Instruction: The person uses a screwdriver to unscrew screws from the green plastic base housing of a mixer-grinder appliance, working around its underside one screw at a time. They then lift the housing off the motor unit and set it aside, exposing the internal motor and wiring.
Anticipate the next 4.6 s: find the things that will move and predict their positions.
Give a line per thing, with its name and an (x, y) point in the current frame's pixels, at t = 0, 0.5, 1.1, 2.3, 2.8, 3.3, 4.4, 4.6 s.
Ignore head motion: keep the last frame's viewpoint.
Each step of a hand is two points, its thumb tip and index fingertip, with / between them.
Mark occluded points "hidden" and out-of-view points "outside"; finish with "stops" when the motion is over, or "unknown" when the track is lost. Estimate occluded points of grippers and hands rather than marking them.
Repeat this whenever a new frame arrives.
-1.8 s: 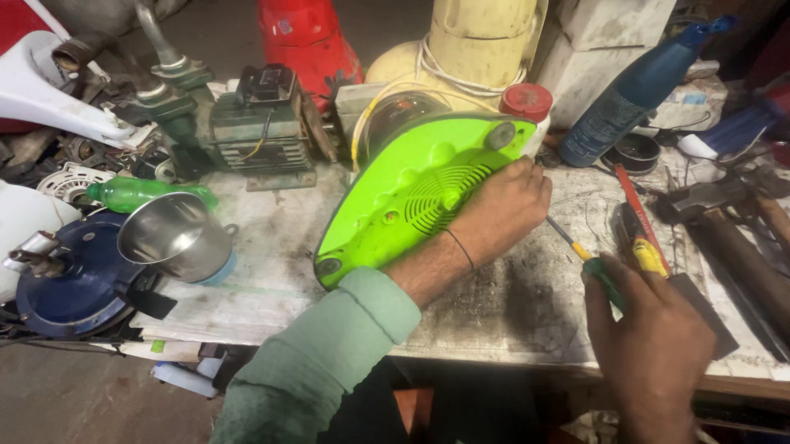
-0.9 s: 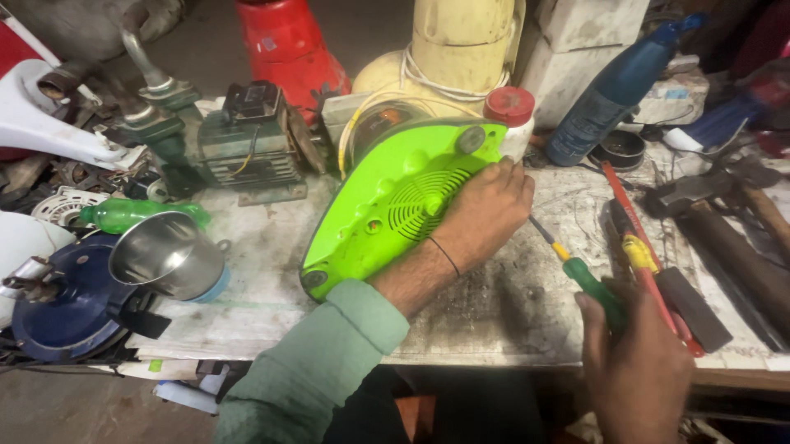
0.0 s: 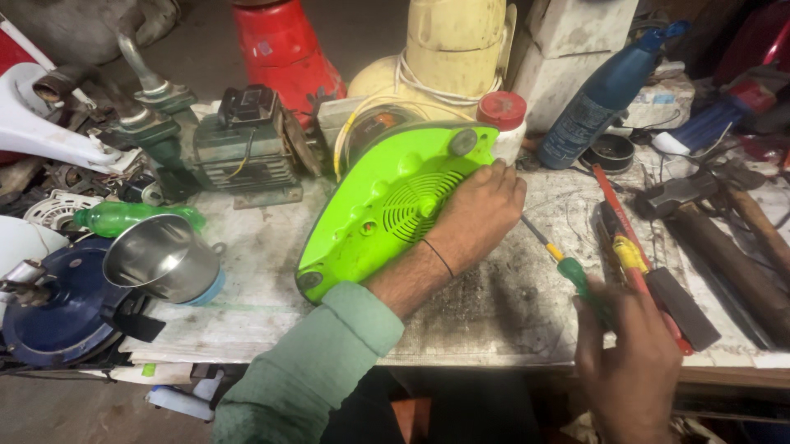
green-handled screwdriver: (569, 268) (561, 264) (541, 254) (577, 259) (676, 275) (718, 282) (528, 309) (541, 305)
mixer-grinder with green plastic base: (395, 199) (389, 197) (378, 188) (400, 188) (451, 194) (470, 197) (527, 228) (528, 232)
left hand: (503, 206)/(510, 180) (497, 202)/(501, 178) (476, 200)/(491, 168) (514, 198)/(555, 152) (573, 203)/(617, 159) (600, 225)/(617, 213) (482, 263)/(464, 247) (488, 258)/(468, 244)
right hand: (580, 302)/(595, 285) (563, 296)/(600, 279) (547, 287)/(562, 268) (584, 298)/(593, 272) (690, 309)/(692, 303) (733, 320)/(753, 309) (536, 333)/(558, 336) (545, 330)/(570, 333)

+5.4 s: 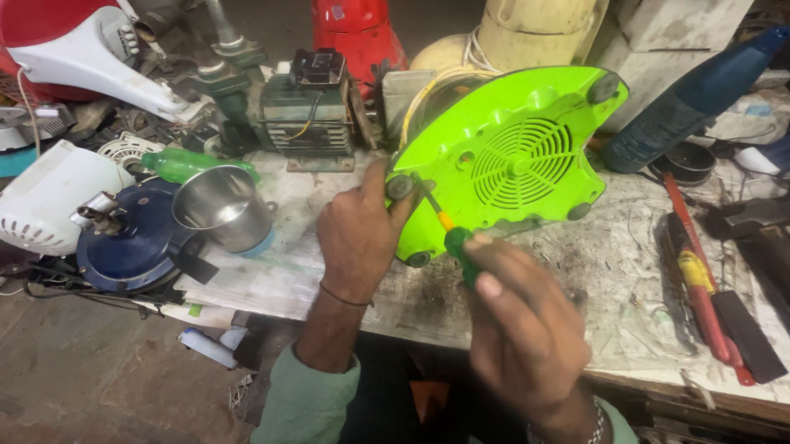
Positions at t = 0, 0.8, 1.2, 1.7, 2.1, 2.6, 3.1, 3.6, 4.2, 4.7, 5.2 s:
green-handled screwdriver: (458, 242) (527, 271) (458, 260) (438, 304) (446, 314) (404, 366) outside outside outside outside outside
mixer-grinder with green plastic base: (501, 147) (505, 164) (493, 170) (493, 191) (499, 201) (486, 213) (497, 227) (553, 266) (550, 290) (553, 303) (410, 303)
left hand: (417, 191)/(388, 163) (435, 203)/(398, 179) (411, 205)/(386, 181) (403, 231)/(378, 204) (407, 237)/(382, 209) (385, 266)/(360, 232) (371, 311)/(338, 265) (422, 364)/(375, 317) (311, 427)/(348, 350) (283, 416)/(313, 323) outside/(241, 405)
right hand: (465, 278)/(498, 269) (540, 311)/(607, 322) (456, 300)/(494, 303) (443, 342)/(457, 356) (439, 350)/(465, 365) outside outside outside outside outside outside

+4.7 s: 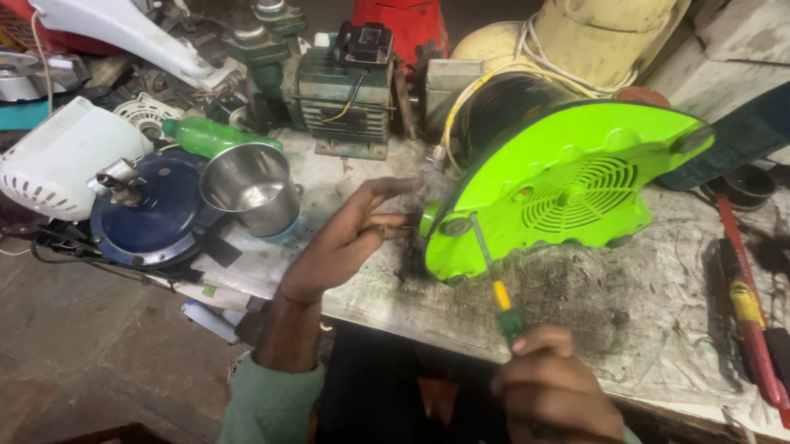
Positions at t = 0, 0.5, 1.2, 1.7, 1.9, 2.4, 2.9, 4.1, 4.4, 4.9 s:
green-handled screwdriver: (510, 322) (395, 307) (336, 297) (308, 297) (321, 300) (334, 318) (310, 341) (245, 305) (272, 297) (269, 308)
mixer-grinder with green plastic base: (553, 173) (480, 156) (440, 141) (432, 137) (431, 136) (443, 143) (444, 142) (412, 108) (418, 107) (426, 111)
left hand: (383, 238)/(411, 181) (392, 252)/(380, 205) (345, 207)/(327, 197) (329, 204)/(313, 191) (324, 209)/(310, 199) (330, 222)/(318, 208) (314, 228)/(298, 215) (277, 171)/(249, 135) (276, 175)/(249, 137) (280, 183)/(249, 147)
right hand: (500, 404)/(515, 412) (366, 410)/(364, 408) (304, 399)/(277, 407) (275, 391)/(255, 411) (281, 402)/(258, 415) (307, 414)/outside outside/(276, 430) outside outside (264, 351)/outside

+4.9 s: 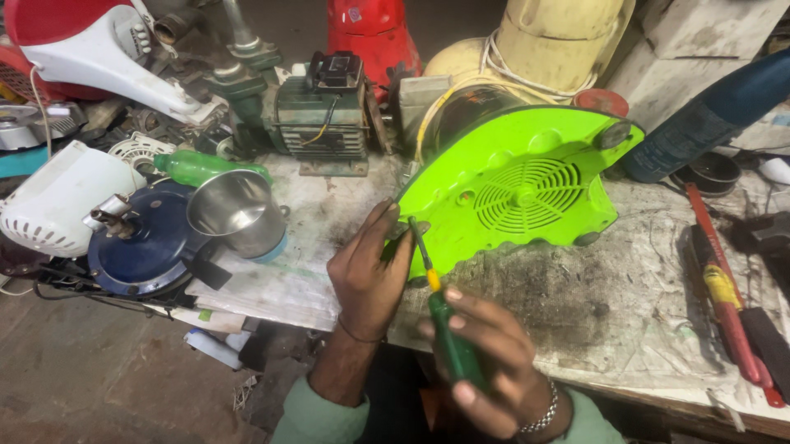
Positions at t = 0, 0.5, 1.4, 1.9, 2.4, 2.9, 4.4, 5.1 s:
green-handled screwdriver: (439, 305) (439, 304) (374, 292) (349, 282) (360, 283) (369, 299) (371, 314) (358, 315)
mixer-grinder with green plastic base: (509, 178) (504, 176) (457, 161) (439, 157) (440, 161) (450, 165) (453, 174) (447, 176)
left hand: (408, 227)/(393, 206) (398, 230)/(382, 209) (368, 218)/(344, 198) (350, 216)/(330, 195) (349, 223)/(329, 201) (363, 227)/(337, 208) (358, 242)/(334, 225) (361, 247)/(342, 232)
right hand: (425, 335)/(456, 376) (420, 319)/(454, 386) (356, 372)/(364, 381) (335, 315)/(339, 360) (364, 329)/(352, 301) (359, 336)/(358, 403) (355, 403)/(370, 377) (349, 347)/(370, 395)

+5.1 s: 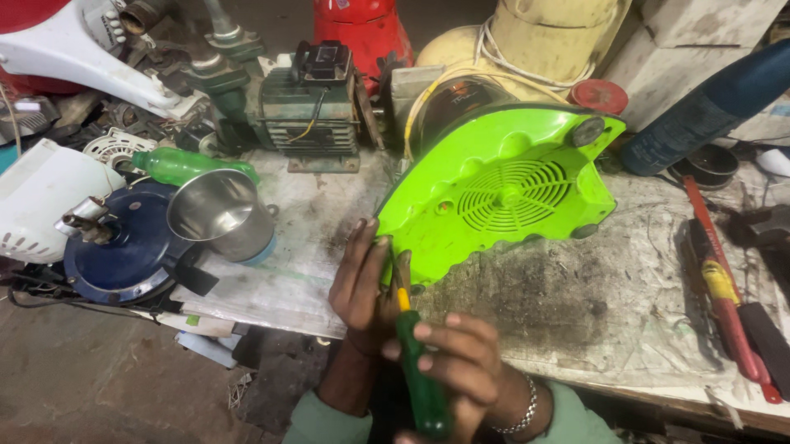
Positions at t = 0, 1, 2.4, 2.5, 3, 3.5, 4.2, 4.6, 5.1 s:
green-handled screwdriver: (409, 322) (402, 305) (374, 294) (373, 294) (391, 303) (625, 294) (485, 251) (477, 247) (447, 267)
mixer-grinder with green plastic base: (492, 178) (466, 169) (446, 160) (446, 160) (437, 158) (430, 155) (416, 173) (405, 171) (405, 171)
left hand: (402, 251)/(385, 237) (372, 237)/(352, 224) (357, 235)/(338, 217) (357, 231)/(337, 217) (356, 224)/(349, 211) (337, 225)/(327, 219) (340, 225)/(339, 226) (374, 257)/(369, 249) (421, 268)/(425, 257)
right hand: (397, 354)/(436, 406) (379, 349)/(390, 380) (363, 311)/(387, 356) (355, 336)/(378, 331) (382, 340)/(401, 334) (607, 314)/(659, 296) (488, 264)/(495, 243) (481, 261)/(488, 247) (439, 273)/(435, 257)

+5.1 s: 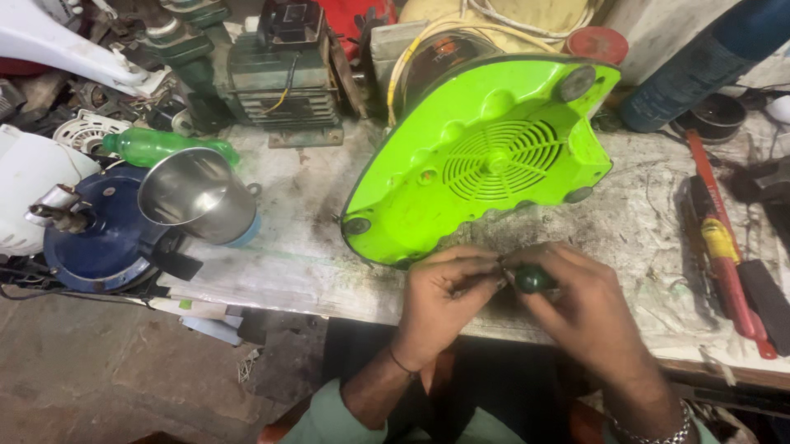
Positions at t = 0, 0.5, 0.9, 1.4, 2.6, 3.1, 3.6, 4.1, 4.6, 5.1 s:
green-handled screwdriver: (531, 277) (539, 284) (604, 270) (580, 283) (551, 310) (545, 320) (551, 316) (554, 320) (560, 312) (570, 311)
mixer-grinder with green plastic base: (475, 141) (475, 141) (475, 141) (475, 141) (592, 122) (605, 123) (617, 122) (624, 123) (630, 125) (642, 123)
small metal screw: (500, 265) (458, 277) hidden hidden hidden hidden hidden hidden hidden hidden
left hand: (495, 282)/(501, 266) (458, 295)/(452, 282) (361, 227)/(362, 218) (404, 232)/(394, 181) (501, 256)/(429, 195) (503, 256)/(432, 203) (510, 255)/(443, 200) (516, 256)/(448, 200) (522, 255)/(451, 201) (522, 260)/(465, 203)
right hand: (518, 287)/(511, 263) (532, 299)/(525, 255) (606, 307)/(710, 290) (593, 315)/(628, 310) (552, 329)/(583, 333) (554, 350)/(562, 308) (557, 354)/(565, 325) (551, 355)/(558, 333) (566, 341)/(570, 321) (583, 347)/(600, 319)

